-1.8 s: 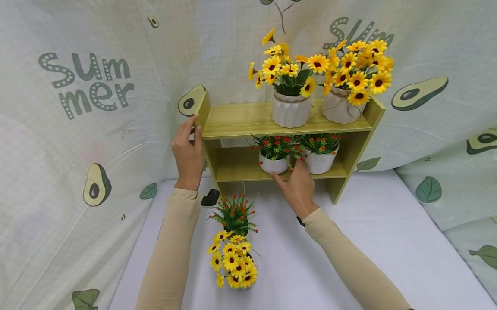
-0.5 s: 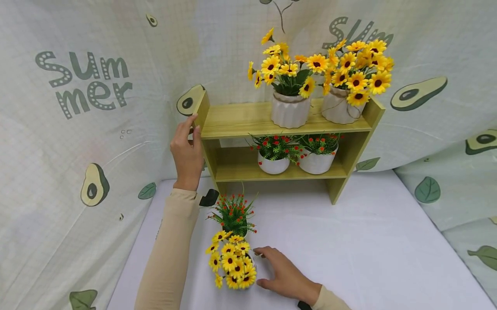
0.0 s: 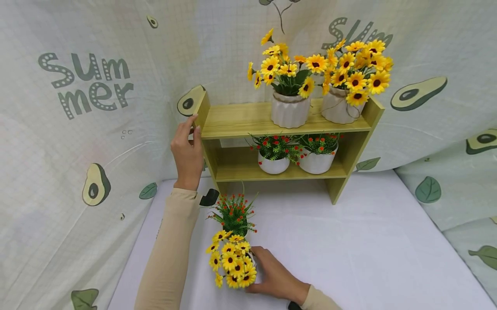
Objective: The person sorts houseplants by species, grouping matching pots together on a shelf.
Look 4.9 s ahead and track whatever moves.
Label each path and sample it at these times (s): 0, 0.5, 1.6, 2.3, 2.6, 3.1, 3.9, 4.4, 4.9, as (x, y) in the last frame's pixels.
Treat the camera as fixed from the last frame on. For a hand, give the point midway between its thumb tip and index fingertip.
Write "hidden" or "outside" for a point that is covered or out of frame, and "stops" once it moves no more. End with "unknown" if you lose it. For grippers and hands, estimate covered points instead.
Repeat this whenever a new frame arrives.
yellow sunflowers in white ribbed pot: (233, 261) (234, 261) (237, 268) (257, 261) (264, 249) (261, 202) (237, 137) (230, 106) (227, 94)
right hand: (244, 275) (238, 272) (242, 276) (261, 262) (269, 245) (271, 202) (249, 146) (239, 119) (233, 104)

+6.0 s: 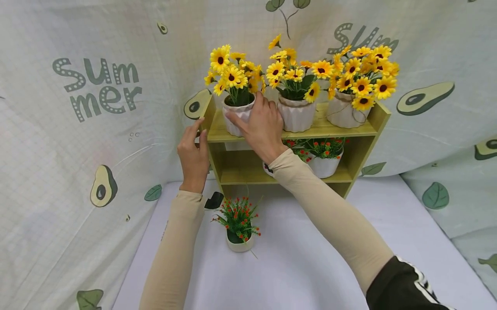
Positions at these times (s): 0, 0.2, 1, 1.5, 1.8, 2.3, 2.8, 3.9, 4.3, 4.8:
red-flowered plant in white pot: (238, 225) (238, 225) (238, 225) (238, 225) (238, 225) (237, 224) (235, 222) (254, 209) (248, 182) (241, 168)
right hand: (242, 103) (245, 108) (278, 208) (263, 239) (250, 243) (239, 238) (238, 239) (256, 221) (250, 195) (245, 181)

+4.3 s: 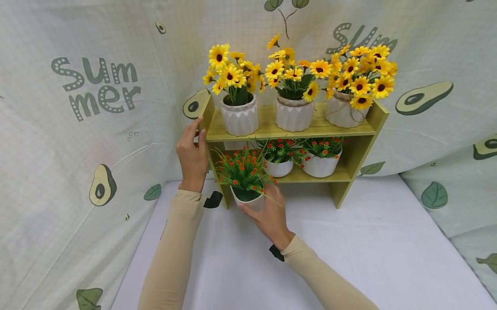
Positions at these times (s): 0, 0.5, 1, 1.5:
red-flowered plant in white pot: (246, 181) (239, 168) (236, 162) (236, 161)
right hand: (249, 195) (244, 181) (240, 170) (240, 173)

